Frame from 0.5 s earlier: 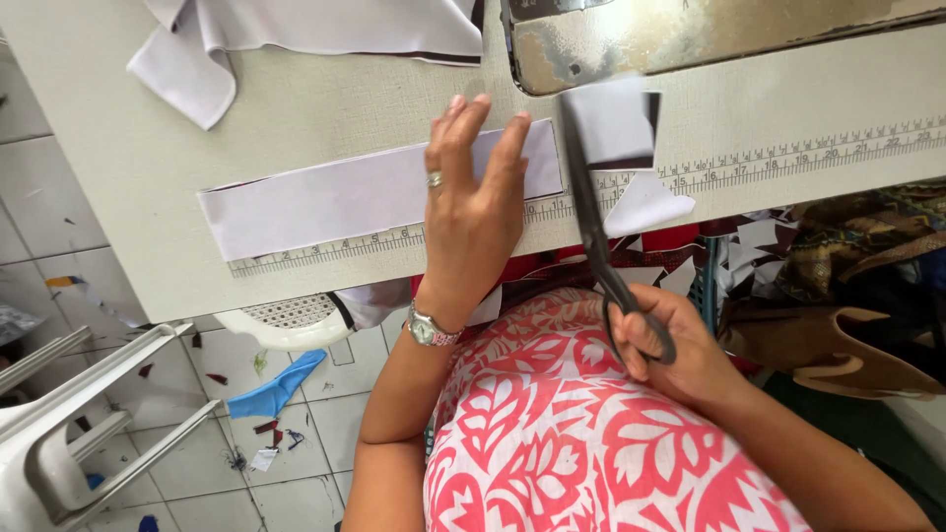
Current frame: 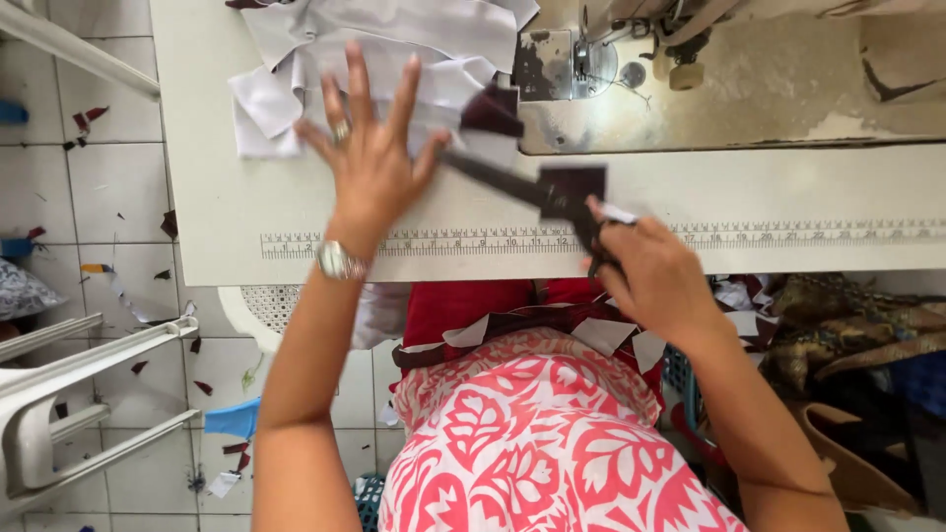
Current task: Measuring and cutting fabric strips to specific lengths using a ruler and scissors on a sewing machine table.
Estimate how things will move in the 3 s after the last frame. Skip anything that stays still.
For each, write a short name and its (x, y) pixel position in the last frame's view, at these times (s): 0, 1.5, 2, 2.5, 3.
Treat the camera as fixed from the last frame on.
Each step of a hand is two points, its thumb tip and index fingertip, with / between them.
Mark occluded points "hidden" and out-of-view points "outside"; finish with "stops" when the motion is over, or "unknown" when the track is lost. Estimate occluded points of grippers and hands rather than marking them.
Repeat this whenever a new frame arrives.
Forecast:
black scissors: (553, 201) hidden (790, 199) stops
folded white fabric strip: (402, 130) hidden hidden (449, 127) (449, 127)
long red and black patterned fabric strip with white back: hidden (458, 373) (430, 312) (385, 216) (572, 218)
left hand: (451, 126)/(411, 54) (371, 369)/(393, 365) unknown
right hand: (610, 272)/(606, 257) (556, 370)/(557, 355) (835, 347)/(834, 359) (719, 186)/(761, 166) (672, 220)/(661, 207)

